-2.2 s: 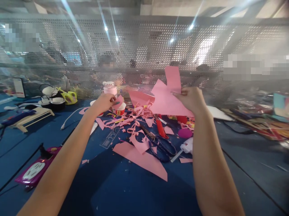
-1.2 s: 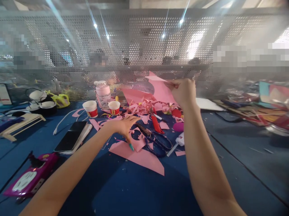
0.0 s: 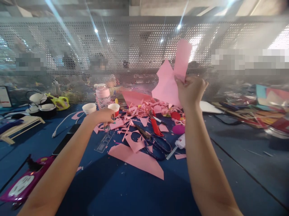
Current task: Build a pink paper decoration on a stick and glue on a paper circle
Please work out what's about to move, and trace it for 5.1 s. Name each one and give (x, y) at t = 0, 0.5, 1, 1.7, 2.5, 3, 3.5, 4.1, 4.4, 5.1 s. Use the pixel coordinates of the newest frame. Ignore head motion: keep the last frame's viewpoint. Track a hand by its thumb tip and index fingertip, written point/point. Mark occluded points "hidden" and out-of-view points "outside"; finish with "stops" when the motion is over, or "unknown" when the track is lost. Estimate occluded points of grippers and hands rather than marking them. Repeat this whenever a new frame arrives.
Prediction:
large angular pink paper sheet: (165, 86) (148, 95) (158, 94) (150, 95) (123, 113) (124, 112) (134, 121) stops
rectangular pink paper strip: (182, 59) (150, 92) (166, 79) (167, 79) (154, 105) (157, 113) (120, 159) (127, 156) (127, 160) (124, 162)
left hand: (113, 122)/(116, 121) (118, 120)/(120, 119) (134, 118)/(138, 115) (141, 107)/(141, 102) (120, 114)/(117, 113) (124, 107)/(124, 104) unknown
right hand: (177, 79)/(176, 81) (155, 96)/(153, 97) (164, 90)/(164, 93) (155, 91)/(160, 94) (155, 114)/(158, 111) (157, 118)/(162, 114) (134, 165)/(145, 166) (134, 156)/(140, 158) (136, 158)/(141, 158) (135, 177)/(125, 157)

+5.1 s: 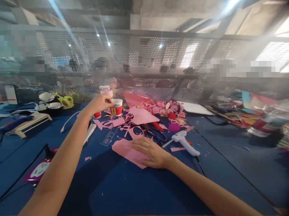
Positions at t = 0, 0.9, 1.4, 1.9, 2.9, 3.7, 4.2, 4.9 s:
rectangular pink paper strip: (129, 151) (131, 145) (131, 145) (131, 145) (131, 145) (131, 145) (131, 145) (139, 153)
red and white paper cup: (116, 107) (123, 116) (145, 141) (145, 143) (145, 143) (145, 143) (145, 143) (142, 140)
white marker pen: hidden hidden hidden (159, 114) (156, 117) (152, 112) (155, 130) (159, 157)
black marker cap: hidden hidden hidden (146, 116) hidden hidden hidden (136, 129)
left hand: (114, 105)/(112, 106) (120, 114)/(119, 114) (140, 140)/(139, 139) (139, 124)/(144, 116) (147, 115)/(146, 123) (150, 115)/(150, 111) (121, 109)/(122, 114) (149, 146)/(141, 130)
right hand: (138, 162)/(129, 147) (160, 123)/(163, 116) (159, 118)/(161, 115) (169, 116)/(170, 115) (156, 106)/(156, 122) (146, 116)/(152, 118) unknown

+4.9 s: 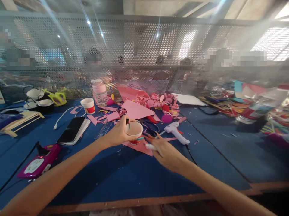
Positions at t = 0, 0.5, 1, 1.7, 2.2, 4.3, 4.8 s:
rectangular pink paper strip: (132, 145) (127, 149) (127, 151) stops
red and white paper cup: (134, 132) (125, 133) (125, 136) (126, 138) (126, 139) (129, 138) hidden
white marker pen: (151, 147) (130, 163) (163, 140) (154, 125) (157, 127) (136, 167) (131, 164)
black marker cap: (128, 122) (117, 123) (117, 126) (120, 129) (122, 128) (119, 129) hidden
left hand: (140, 137)/(133, 122) (127, 140)/(121, 126) (127, 145)/(124, 128) (128, 150)/(124, 132) (130, 148)/(124, 133) (127, 146)/(122, 133) unknown
right hand: (152, 148)/(145, 146) (131, 167)/(130, 154) (155, 135)/(147, 137) (148, 121)/(147, 125) (151, 123)/(150, 126) (126, 163)/(130, 166) (121, 157)/(128, 163)

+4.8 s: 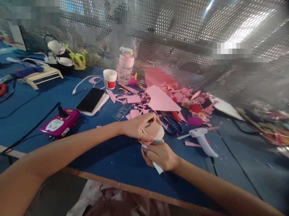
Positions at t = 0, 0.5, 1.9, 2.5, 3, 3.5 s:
white marker pen: (154, 161) (155, 162) (165, 171) (132, 157) (133, 157) (140, 164)
right hand: (144, 150)/(149, 157) (146, 150)/(152, 160) (151, 162)/(159, 166) (122, 151)/(135, 149) (122, 150)/(135, 148) (127, 161)/(139, 158)

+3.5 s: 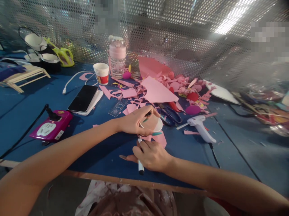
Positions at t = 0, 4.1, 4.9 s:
white marker pen: (140, 158) (146, 101) (158, 109)
left hand: (154, 134)/(154, 119) (155, 134)/(151, 126) (154, 133)/(151, 124)
right hand: (127, 158)/(139, 153) (144, 115)/(146, 114) (149, 116)/(147, 116)

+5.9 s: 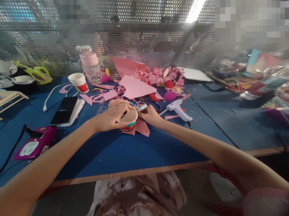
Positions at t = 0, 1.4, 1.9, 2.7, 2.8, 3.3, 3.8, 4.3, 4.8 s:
rectangular pink paper strip: (129, 131) (129, 131) (129, 131) (129, 131) (129, 131) (129, 131) (129, 131) (129, 131) (127, 125)
red and white paper cup: (129, 119) (128, 119) (129, 120) (105, 94) (103, 93) (99, 95) stops
white marker pen: (142, 108) (153, 128) (153, 130) (156, 98) (153, 97) (143, 105) (136, 113) (132, 109) (150, 103)
black marker cap: (125, 112) (125, 112) (125, 112) (97, 89) (96, 90) (122, 108) (124, 114) (121, 106) (152, 112)
left hand: (130, 125)/(126, 118) (130, 124)/(126, 118) (130, 124)/(126, 118) (111, 96)/(100, 82) (111, 96)/(99, 86) (124, 110)/(124, 106) (123, 114)/(130, 108) (124, 111)/(121, 97) (126, 115)/(123, 101)
right hand: (133, 113)/(137, 115) (143, 125)/(147, 130) (142, 129)/(146, 133) (149, 96)/(151, 98) (147, 94)/(148, 97) (149, 98)/(143, 105) (137, 111)/(138, 115) (140, 109)/(137, 111) (156, 97)/(156, 94)

